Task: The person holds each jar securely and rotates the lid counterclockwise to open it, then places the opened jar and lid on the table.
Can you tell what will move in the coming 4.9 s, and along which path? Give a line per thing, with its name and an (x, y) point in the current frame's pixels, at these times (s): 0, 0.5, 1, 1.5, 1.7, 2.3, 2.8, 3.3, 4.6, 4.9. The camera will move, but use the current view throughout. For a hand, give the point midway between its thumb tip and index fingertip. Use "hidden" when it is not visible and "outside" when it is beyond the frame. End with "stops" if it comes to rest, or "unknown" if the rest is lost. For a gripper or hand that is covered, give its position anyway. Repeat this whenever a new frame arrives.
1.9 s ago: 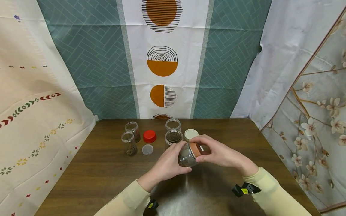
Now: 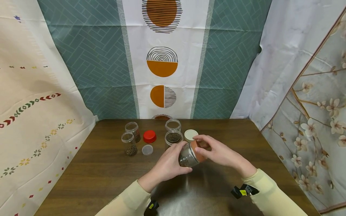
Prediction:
orange-brown lid: (198, 151) (198, 151) (197, 152) (197, 152) (196, 152) (197, 151) (197, 152) (196, 152) (201, 154) (204, 154)
right hand: (192, 144) (192, 147) (192, 148) (193, 150) (192, 151) (192, 153) (193, 154) (192, 149) (199, 145) (201, 149)

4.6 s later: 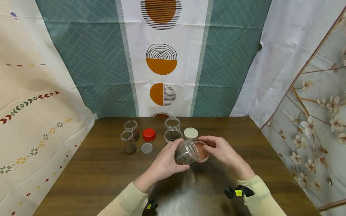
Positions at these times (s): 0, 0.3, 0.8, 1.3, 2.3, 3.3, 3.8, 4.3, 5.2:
clear jar with dark contents: (185, 152) (184, 152) (181, 151) (180, 152) (178, 152) (178, 156) (177, 158) (177, 160) (176, 162)
orange-brown lid: (201, 152) (204, 153) (210, 152) (216, 150) (209, 163) (206, 165) (206, 164) hidden hidden
left hand: (186, 154) (184, 153) (181, 153) (179, 153) (177, 153) (177, 157) (176, 159) (175, 160) (174, 163)
right hand: (199, 144) (201, 147) (207, 149) (213, 150) (203, 164) (200, 168) (199, 165) (196, 163) (197, 165)

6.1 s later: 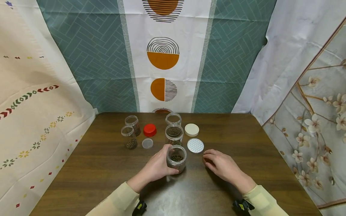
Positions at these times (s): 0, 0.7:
orange-brown lid: (209, 162) (200, 167)
right hand: (203, 161) (196, 168)

